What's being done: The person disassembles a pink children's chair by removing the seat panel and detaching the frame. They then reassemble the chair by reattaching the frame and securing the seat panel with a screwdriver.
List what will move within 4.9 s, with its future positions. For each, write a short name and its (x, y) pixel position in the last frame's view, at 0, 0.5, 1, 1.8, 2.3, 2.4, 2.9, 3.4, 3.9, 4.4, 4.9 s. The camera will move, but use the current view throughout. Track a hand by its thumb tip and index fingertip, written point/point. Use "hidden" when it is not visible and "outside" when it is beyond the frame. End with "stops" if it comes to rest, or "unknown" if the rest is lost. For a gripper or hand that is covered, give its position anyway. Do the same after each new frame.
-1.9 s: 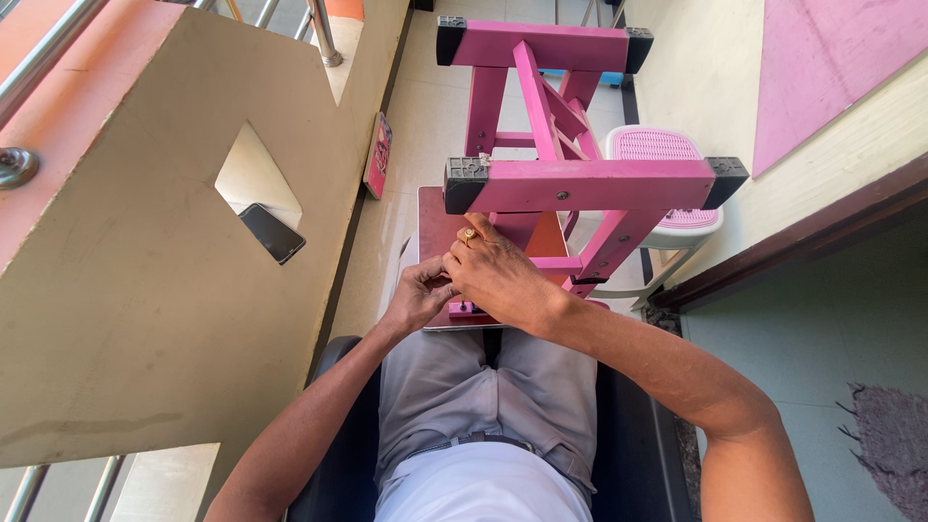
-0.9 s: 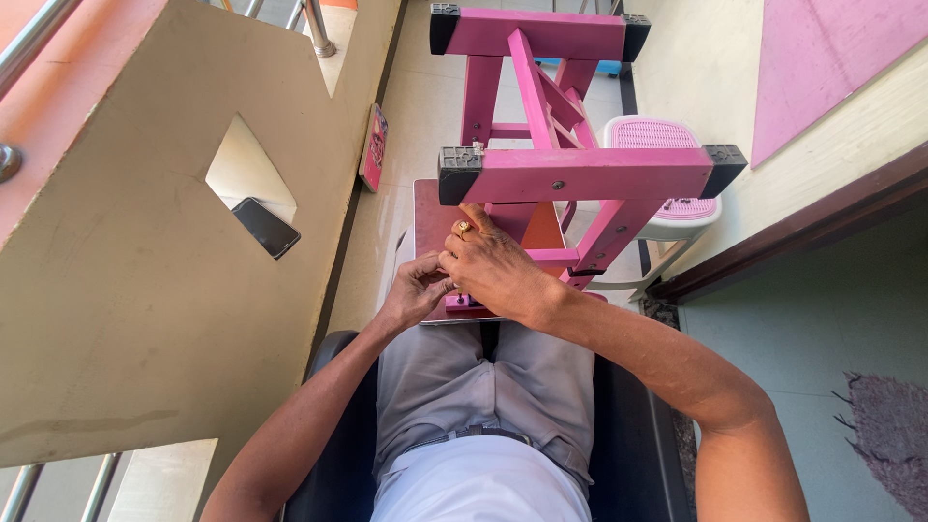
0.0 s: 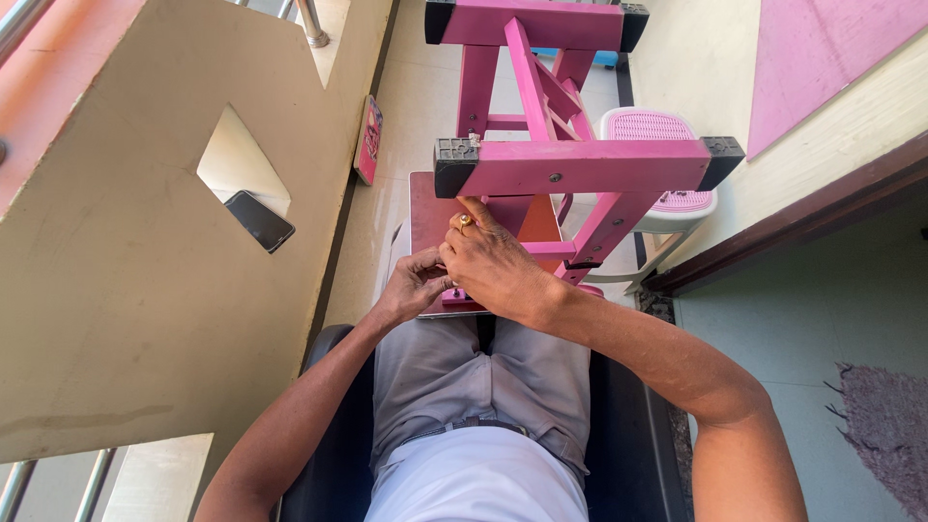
right hand: (461, 266)/(460, 249) (463, 267)/(450, 251) (458, 267)/(457, 259) (459, 271)/(459, 262) (461, 275)/(451, 273) (456, 275)/(451, 266) (459, 273)/(453, 267) (439, 282)/(449, 246) (455, 276)/(458, 274) (459, 276)/(447, 266) (443, 271)/(449, 241)

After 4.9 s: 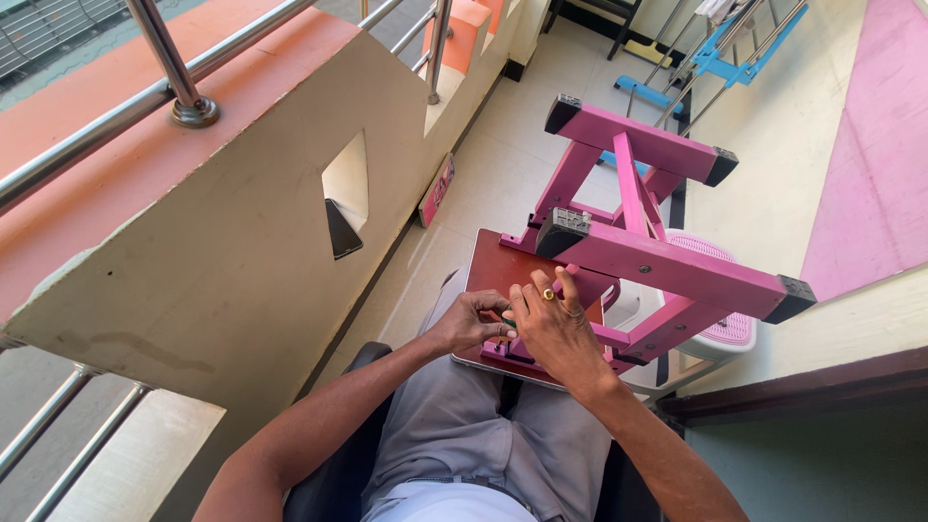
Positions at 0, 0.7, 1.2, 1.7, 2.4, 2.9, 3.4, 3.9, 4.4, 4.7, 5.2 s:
right hand: (507, 313)/(520, 289) (508, 314)/(512, 297) (508, 319)/(504, 295) (504, 315)/(518, 296) (508, 321)/(509, 296) (528, 322)/(512, 292) (518, 317)/(516, 295) (518, 316)/(511, 296) (513, 314)/(509, 296) stops

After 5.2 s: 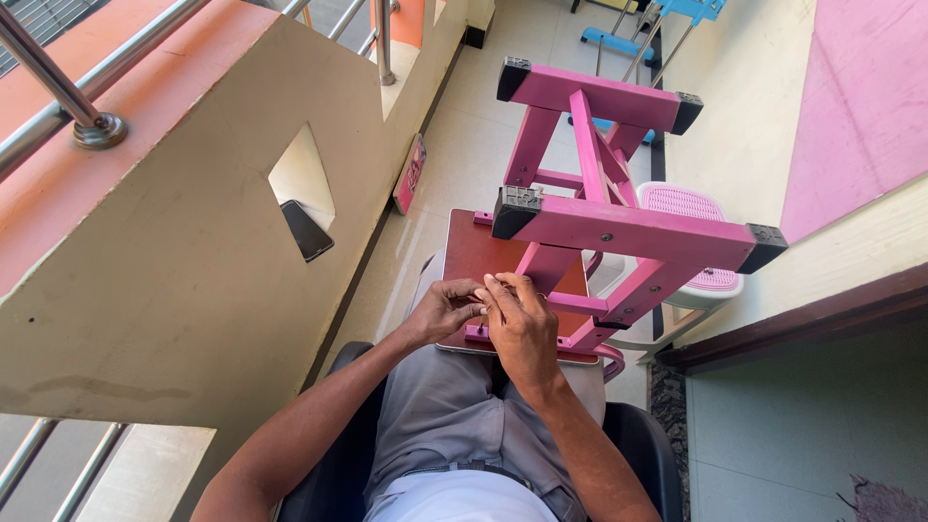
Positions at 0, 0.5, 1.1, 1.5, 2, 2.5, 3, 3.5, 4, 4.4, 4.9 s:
green-handled screwdriver: (484, 299) (486, 298) (481, 297) (481, 302) (484, 300) (490, 292) (496, 285) (487, 300) (487, 287) (484, 289) (484, 298)

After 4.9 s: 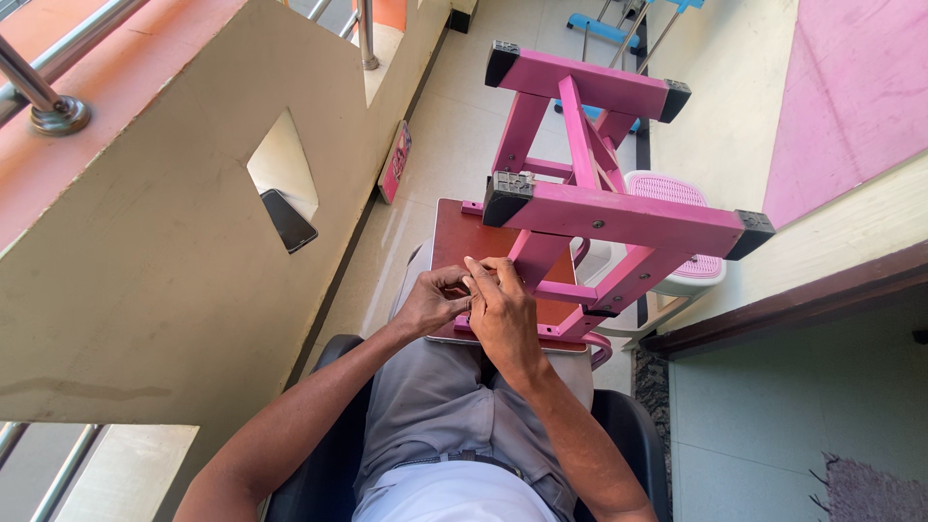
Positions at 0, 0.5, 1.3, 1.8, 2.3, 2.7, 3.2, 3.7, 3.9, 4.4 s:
left hand: (480, 298)/(481, 287) (476, 298)/(481, 284) (479, 303)/(485, 287) (478, 304)/(481, 287) (479, 308)/(484, 284) (477, 308)/(479, 293) (476, 310)/(483, 294) (462, 317)/(471, 305) (463, 326)/(466, 316) (467, 326)/(462, 315)
right hand: (464, 280)/(466, 259) (468, 281)/(469, 260) (466, 285)/(464, 274) (471, 286)/(458, 270) (476, 286)/(462, 271) (468, 294)/(463, 270) (476, 284)/(471, 259) (474, 289)/(470, 265) (474, 292)/(469, 270) (478, 296)/(480, 271)

